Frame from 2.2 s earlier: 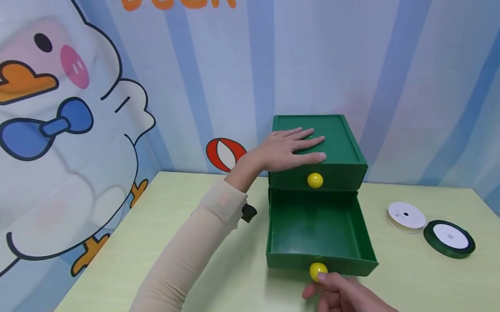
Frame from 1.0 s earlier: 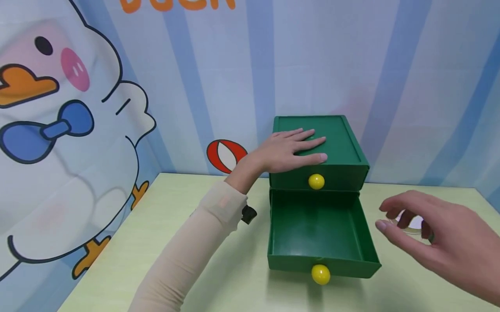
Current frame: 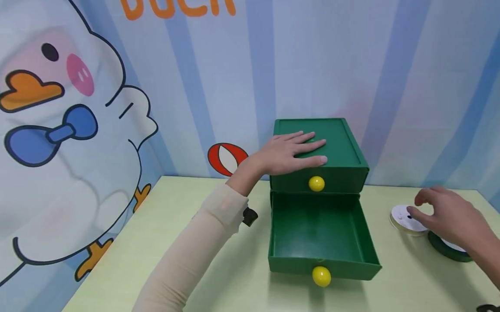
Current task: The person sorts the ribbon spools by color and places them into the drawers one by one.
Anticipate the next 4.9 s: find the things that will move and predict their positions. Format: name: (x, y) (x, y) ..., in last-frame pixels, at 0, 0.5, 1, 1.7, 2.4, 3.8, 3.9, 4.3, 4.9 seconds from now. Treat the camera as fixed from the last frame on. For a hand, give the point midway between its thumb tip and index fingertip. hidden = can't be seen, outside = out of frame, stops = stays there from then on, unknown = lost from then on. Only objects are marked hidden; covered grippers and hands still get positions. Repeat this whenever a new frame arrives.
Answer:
white spool of cream ribbon: (409, 219) (404, 216) (404, 216) (404, 217) (408, 202) (337, 222) (330, 227) (320, 239) (319, 245)
right hand: (402, 207) (392, 218) (392, 217) (391, 217) (388, 197) (322, 223) (317, 226) (309, 239) (310, 244)

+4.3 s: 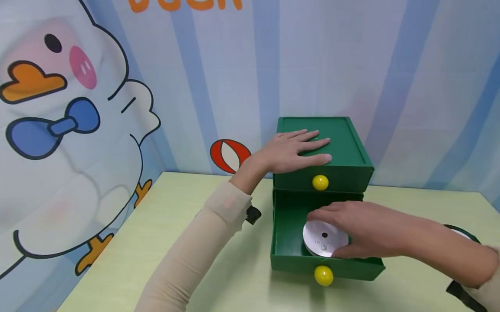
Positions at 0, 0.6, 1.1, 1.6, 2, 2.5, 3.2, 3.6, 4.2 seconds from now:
right hand: (313, 237) (313, 242) (311, 243) (308, 238) (309, 238) (317, 267) (321, 288) (314, 277) (311, 273)

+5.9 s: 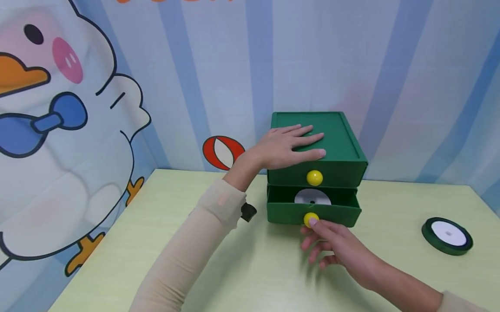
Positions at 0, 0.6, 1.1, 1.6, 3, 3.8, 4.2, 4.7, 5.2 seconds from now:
green drawer with yellow knob: (313, 209) (312, 201) (313, 197) stops
green drawer with yellow knob: hidden (306, 217) (306, 217) (306, 217) (308, 215) (308, 223) (310, 229) (312, 238) (312, 249)
right hand: (299, 221) (299, 208) (298, 203) (297, 202) (298, 218) (298, 231) (301, 242) (307, 266) (304, 284)

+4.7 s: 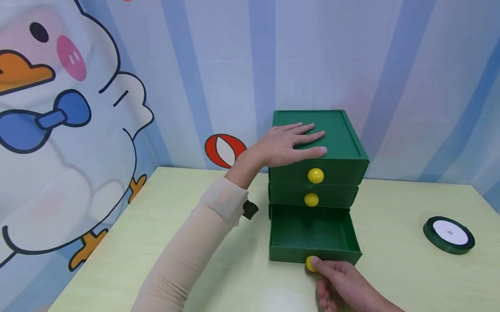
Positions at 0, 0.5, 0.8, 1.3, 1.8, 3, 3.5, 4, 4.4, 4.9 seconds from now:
green drawer with yellow knob: (312, 237) (312, 248) (313, 249) stops
dark green ribbon spool: (449, 235) (449, 235) (449, 235) (449, 235) (449, 235) hidden hidden (429, 228) (402, 223) (363, 231)
right hand: (306, 266) (304, 284) (306, 284) (309, 288) (341, 279) unknown

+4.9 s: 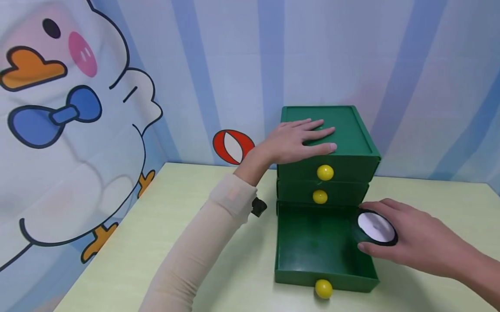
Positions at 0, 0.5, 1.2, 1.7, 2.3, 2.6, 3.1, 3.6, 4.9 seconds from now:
green drawer with yellow knob: (323, 250) (323, 250) (323, 250) (323, 250) (323, 250) (323, 250) (323, 250) (323, 248) (323, 237)
dark green ribbon spool: (374, 229) (332, 241) (318, 252) (316, 260) (316, 251) stops
right hand: (349, 222) (315, 236) (305, 246) (301, 243) (310, 229) (322, 251) (320, 289) (313, 287) (310, 266)

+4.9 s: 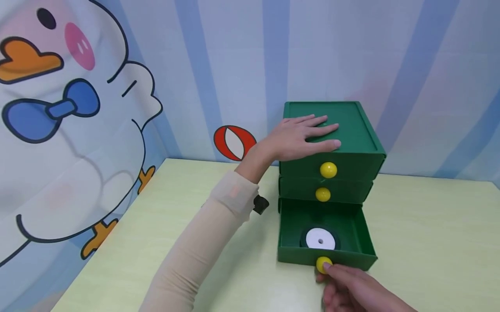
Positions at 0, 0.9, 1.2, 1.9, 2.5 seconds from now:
green drawer with yellow knob: (325, 237) (322, 222) (321, 215) (320, 209) (320, 208)
right hand: (312, 266) (310, 236) (309, 227) (306, 219) (310, 208)

